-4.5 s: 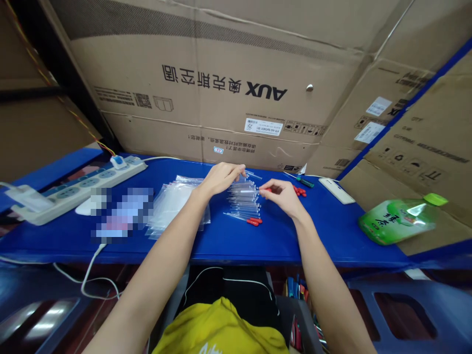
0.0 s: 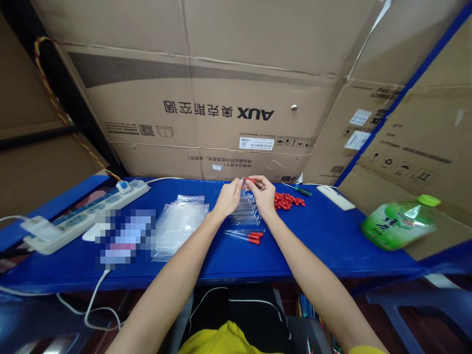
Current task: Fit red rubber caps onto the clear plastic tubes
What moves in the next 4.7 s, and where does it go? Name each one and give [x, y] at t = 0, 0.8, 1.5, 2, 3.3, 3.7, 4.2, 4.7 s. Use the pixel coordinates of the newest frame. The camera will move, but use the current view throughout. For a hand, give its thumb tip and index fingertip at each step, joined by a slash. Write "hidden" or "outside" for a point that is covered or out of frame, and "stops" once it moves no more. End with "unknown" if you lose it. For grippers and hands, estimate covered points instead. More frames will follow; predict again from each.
left hand: [243, 181]/[244, 190] [246, 186]/[244, 193] [247, 189]/[244, 194] [247, 189]/[244, 194] [248, 189]/[247, 191] [245, 187]/[241, 197] stops
right hand: [247, 181]/[250, 179] [250, 182]/[249, 180] [251, 185]/[250, 184] stops

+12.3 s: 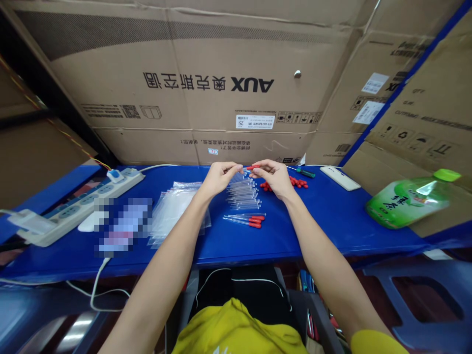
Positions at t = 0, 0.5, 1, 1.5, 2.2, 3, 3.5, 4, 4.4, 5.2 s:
clear plastic tube: [238, 169] [239, 171] [239, 169] [240, 170] [239, 171] [241, 182] [237, 217] stops
red rubber cap: [251, 168] [251, 170] [250, 167] [250, 169] [249, 171] [256, 184] [252, 220] [253, 219] [257, 219] [257, 219]
left hand: [242, 166]/[243, 175] [244, 168]/[246, 176] [243, 166]/[244, 171] [245, 168]/[245, 172] [246, 170]/[247, 175] [228, 155]/[236, 169] [249, 188]/[245, 188] [255, 200]/[252, 199] [255, 209]/[253, 204] [261, 211]/[260, 206]
right hand: [253, 171]/[253, 167] [254, 170]/[254, 169] [255, 168]/[252, 165] [253, 169]/[253, 167] [252, 171]/[251, 169] [257, 184]/[257, 181] [255, 227]/[253, 225] [250, 235]/[253, 231] [251, 233]/[254, 231] [268, 213]/[267, 215]

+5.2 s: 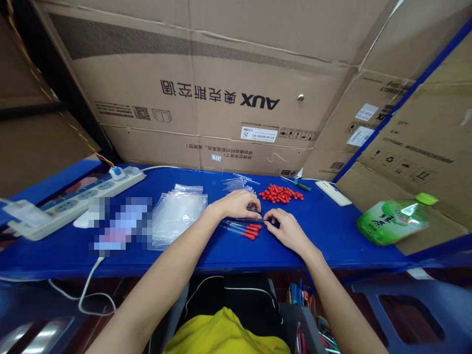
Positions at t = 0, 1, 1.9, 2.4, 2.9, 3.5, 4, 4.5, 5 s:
clear plastic tube: [248, 217] [257, 204] [251, 195] [252, 187] [240, 171] [242, 177] [243, 177] [243, 180] [235, 177]
red rubber cap: hidden hidden [284, 199] [276, 188] [256, 171] [255, 178] [255, 178] [254, 181] [250, 179]
left hand: [260, 219]/[258, 214] [265, 205]/[264, 208] [260, 195]/[259, 195] [261, 188]/[257, 189] [247, 172]/[241, 177] [248, 176]/[242, 180] [249, 178]/[244, 181] [252, 183]/[245, 185] [215, 162]/[224, 164]
right hand: [266, 222]/[265, 223] [273, 204]/[272, 201] [283, 203]/[285, 201] [277, 189]/[277, 189] [252, 173]/[254, 172] [252, 178]/[253, 175] [253, 178]/[253, 175] [252, 182]/[251, 180] [243, 182]/[245, 181]

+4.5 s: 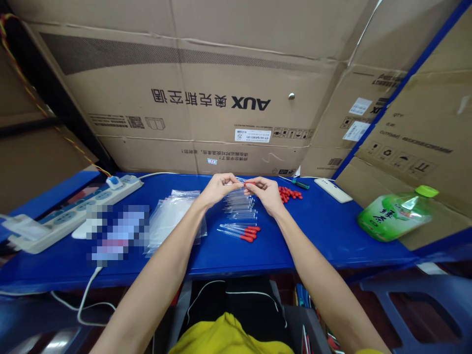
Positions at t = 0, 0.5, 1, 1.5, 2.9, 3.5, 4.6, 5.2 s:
clear plastic tube: [237, 183] [231, 180] [219, 183] [217, 185] [218, 185] [219, 185] [236, 220] [237, 220]
red rubber cap: [249, 183] [245, 182] [231, 186] [229, 187] [229, 186] [229, 186] [250, 220] [251, 221]
left hand: [247, 185]/[240, 188] [210, 166]/[219, 168] [203, 168]/[205, 180] [203, 170]/[204, 181] [204, 168]/[205, 181] [205, 169]/[206, 181] [215, 165]/[214, 174] [250, 198]/[247, 200]
right hand: [246, 185]/[246, 183] [238, 185]/[240, 184] [232, 188]/[234, 187] [229, 191]/[231, 190] [229, 190]/[231, 188] [228, 190]/[229, 188] [250, 221]/[250, 221] [255, 222]/[255, 224]

